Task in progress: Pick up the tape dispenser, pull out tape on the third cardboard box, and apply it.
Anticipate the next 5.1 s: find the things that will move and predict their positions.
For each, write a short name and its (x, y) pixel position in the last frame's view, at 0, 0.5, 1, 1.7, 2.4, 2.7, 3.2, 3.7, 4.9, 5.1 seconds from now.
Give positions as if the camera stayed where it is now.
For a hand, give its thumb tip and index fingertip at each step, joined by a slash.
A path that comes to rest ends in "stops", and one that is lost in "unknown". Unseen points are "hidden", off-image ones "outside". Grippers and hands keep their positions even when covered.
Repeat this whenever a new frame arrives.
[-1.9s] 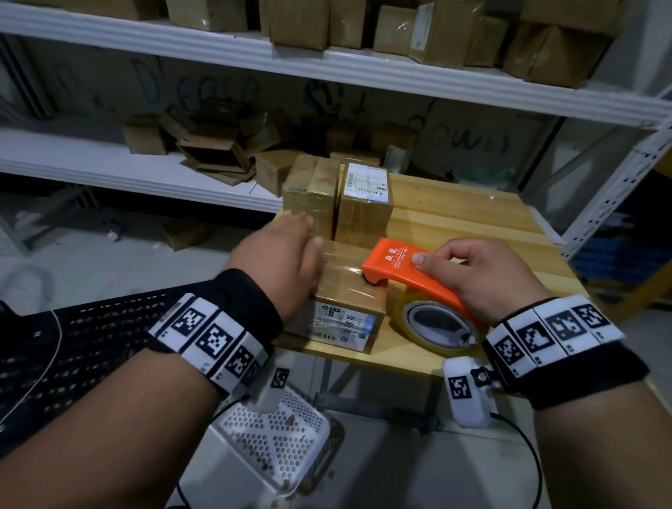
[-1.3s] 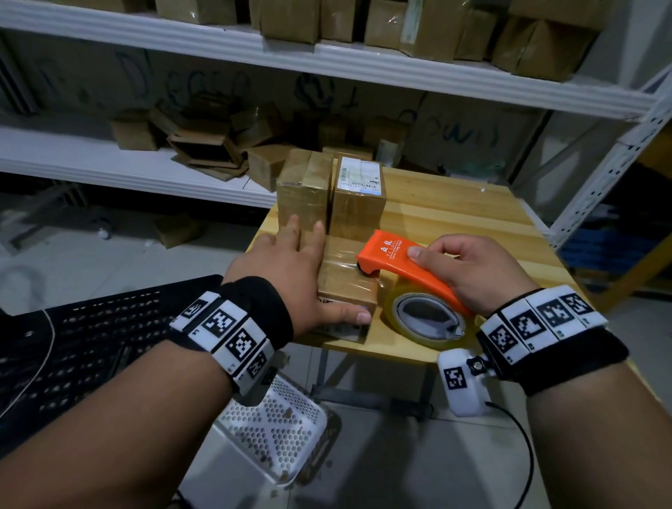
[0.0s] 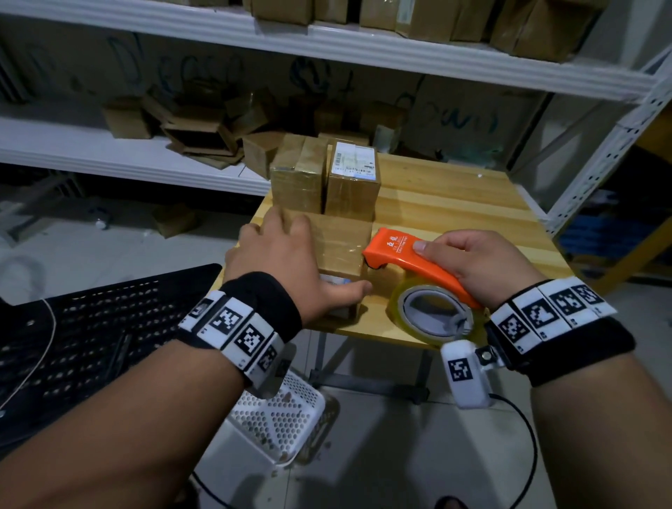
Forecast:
orange tape dispenser with tape roll: (423, 284) (407, 250) (404, 253) (415, 273) (372, 272) (370, 271) (371, 272) (371, 274) (375, 273) (379, 274)
taped cardboard box with side labels: (326, 260) (323, 243) (319, 241) (297, 236) (292, 237) (291, 238) (294, 236) (295, 235) (269, 226) (269, 226)
left hand: (373, 285)/(305, 226) (348, 233)/(302, 209) (339, 223)/(302, 208) (277, 200)/(283, 225) (325, 247)/(286, 182) (318, 244)/(289, 179) (321, 244)/(304, 183) (313, 248)/(305, 183) (240, 175)/(238, 174) (231, 177)/(236, 180)
right hand: (408, 238)/(417, 263) (406, 204)/(402, 234) (399, 210)/(400, 237) (407, 231)/(407, 256) (369, 227)/(369, 253) (367, 226)/(368, 253) (369, 229)/(368, 253) (369, 230)/(370, 255) (370, 230)/(374, 252) (373, 230)/(378, 254)

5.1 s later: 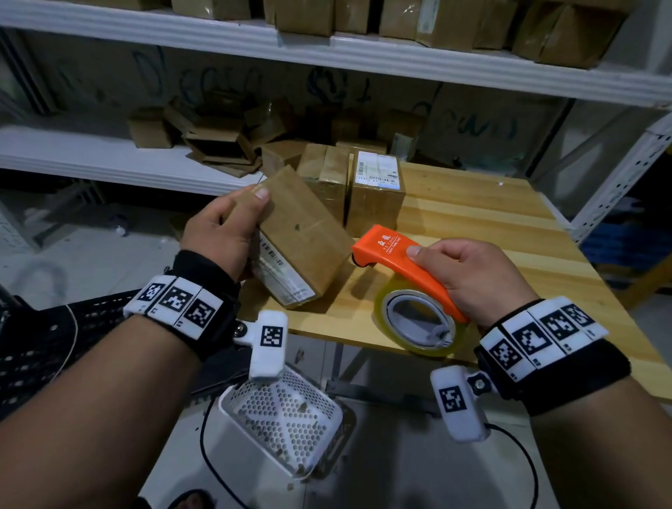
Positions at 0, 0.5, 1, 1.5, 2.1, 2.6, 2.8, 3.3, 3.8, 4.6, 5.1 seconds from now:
taped cardboard box with side labels: (297, 237) (300, 241) (301, 249) (306, 260) (304, 265) (302, 264) (301, 264) (301, 265) (305, 265) (320, 258) (311, 240)
left hand: (261, 188)/(264, 191) (265, 191)/(269, 201) (264, 194)/(276, 219) (262, 212)/(254, 200) (343, 280)/(306, 212) (344, 279)/(337, 226) (343, 276)/(354, 233) (343, 280)/(330, 222) (349, 289)/(302, 211) (339, 242)/(315, 207) (287, 188)/(308, 220)
right hand: (405, 242)/(408, 267) (409, 243)/(414, 266) (397, 253)/(407, 276) (385, 249)/(399, 274) (381, 251)/(397, 275) (394, 249)/(405, 272) (392, 251)/(403, 274) (390, 253)/(402, 274) (390, 252)/(403, 273) (412, 238)/(415, 263) (407, 235)/(408, 260)

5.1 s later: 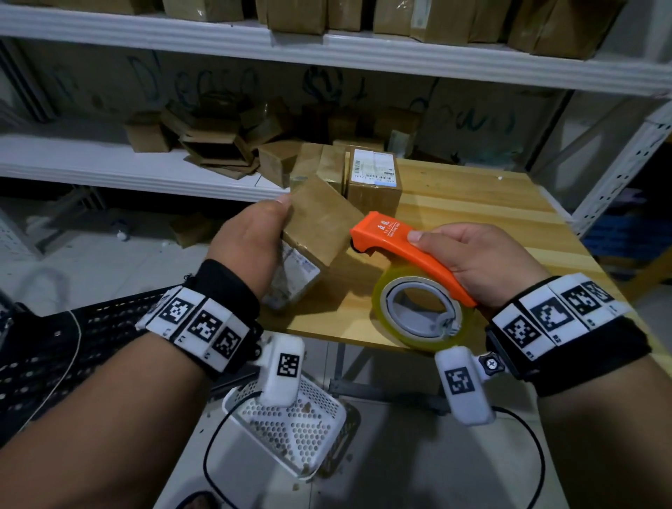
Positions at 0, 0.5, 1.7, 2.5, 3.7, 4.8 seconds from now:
orange tape dispenser with tape roll: (413, 277) (393, 272) (391, 286) (387, 282) (444, 293) (447, 262)
taped cardboard box with side labels: (307, 239) (304, 253) (286, 250) (302, 273) (317, 278) (332, 277)
left hand: (281, 188)/(303, 219) (270, 197)/(282, 176) (248, 194)/(253, 223) (319, 232)/(302, 202) (344, 296)/(310, 215) (371, 292)/(321, 219)
right hand: (403, 232)/(405, 257) (386, 225)/(388, 250) (387, 240)/(390, 265) (379, 236)/(391, 262) (427, 252)/(437, 272) (442, 233)/(462, 241)

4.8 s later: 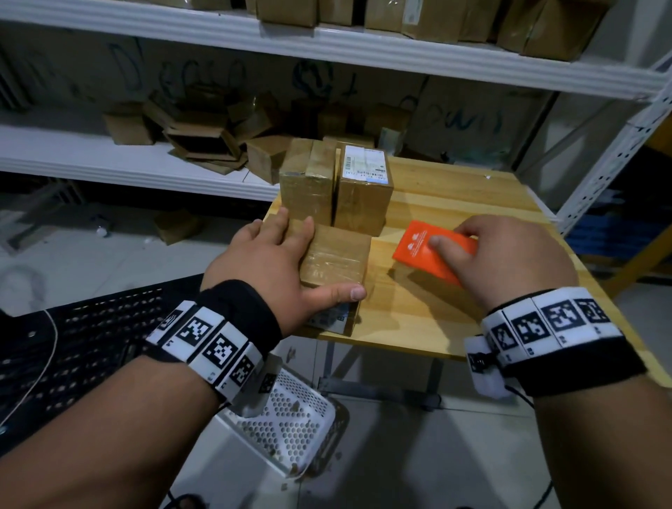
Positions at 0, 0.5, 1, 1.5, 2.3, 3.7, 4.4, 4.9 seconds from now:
orange tape dispenser with tape roll: (441, 260) (432, 272) (462, 283) stops
taped cardboard box with side labels: (323, 275) (323, 273) (325, 275) (327, 277) (321, 274) (331, 262) (321, 254) (323, 255)
left hand: (364, 290)/(312, 216) (362, 280)/(305, 214) (313, 248)/(294, 220) (314, 247)/(295, 222) (313, 225)/(309, 233) (276, 225)/(279, 200) (303, 245)/(258, 201) (274, 218)/(275, 206)
right hand: (435, 231)/(454, 239) (425, 257)/(452, 259) (377, 241)/(384, 246) (371, 253)/(380, 244) (318, 225)/(352, 237) (380, 218)/(382, 205) (370, 223)/(359, 221) (358, 238)/(356, 223)

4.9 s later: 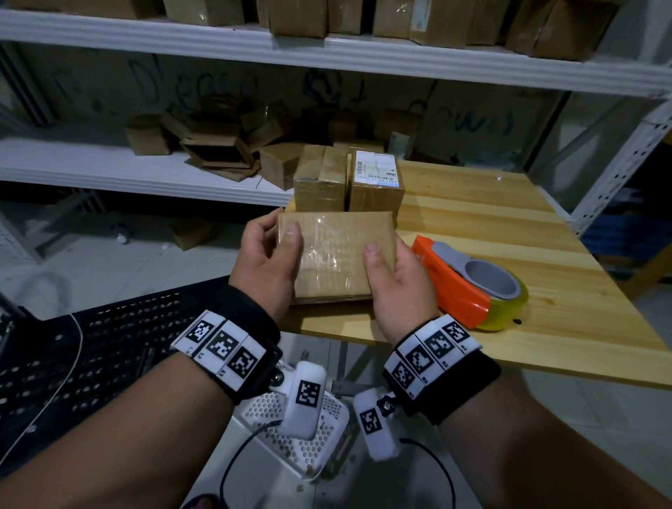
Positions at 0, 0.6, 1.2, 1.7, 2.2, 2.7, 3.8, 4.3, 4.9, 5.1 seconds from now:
taped cardboard box with side labels: (337, 257) (335, 257) (343, 261) (342, 262) (344, 260) (352, 247) (443, 163) (472, 160) (422, 192) (420, 191)
left hand: (290, 222)/(291, 211) (285, 224)/(284, 200) (291, 232)/(289, 206) (291, 232)/(292, 209) (294, 232)/(289, 214) (322, 235)/(313, 216) (365, 164)/(353, 144) (315, 160)/(303, 144) (327, 165)/(314, 154) (330, 164)/(316, 153)
right hand: (371, 241)/(368, 226) (387, 238)/(364, 242) (420, 207)/(383, 229) (409, 218)/(390, 244) (404, 215)/(374, 241) (409, 229)/(407, 213) (490, 164)/(504, 140) (486, 137)/(509, 138) (429, 188)/(447, 188) (428, 189)/(446, 187)

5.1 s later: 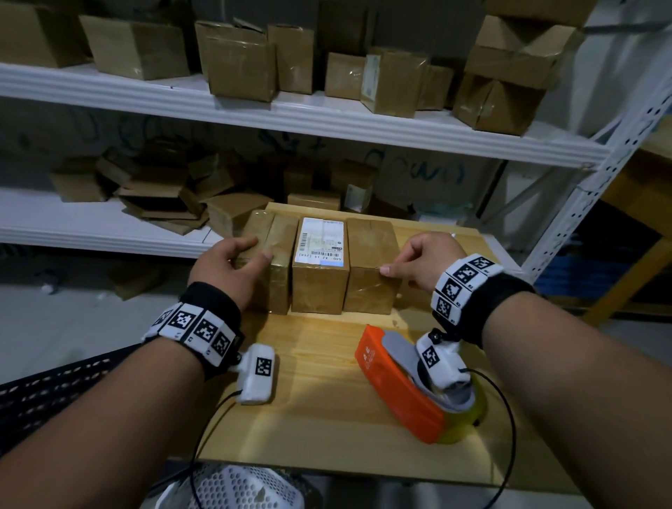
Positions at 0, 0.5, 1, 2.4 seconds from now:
orange tape dispenser with tape roll: (418, 384) (418, 384) (418, 384) (553, 407)
left hand: (269, 248)/(255, 233) (271, 248)/(255, 229) (272, 264)/(230, 245) (529, 352)/(523, 366)
right hand: (378, 270)/(397, 269) (385, 275)/(406, 274) (448, 259)/(462, 284) (617, 423)/(604, 447)

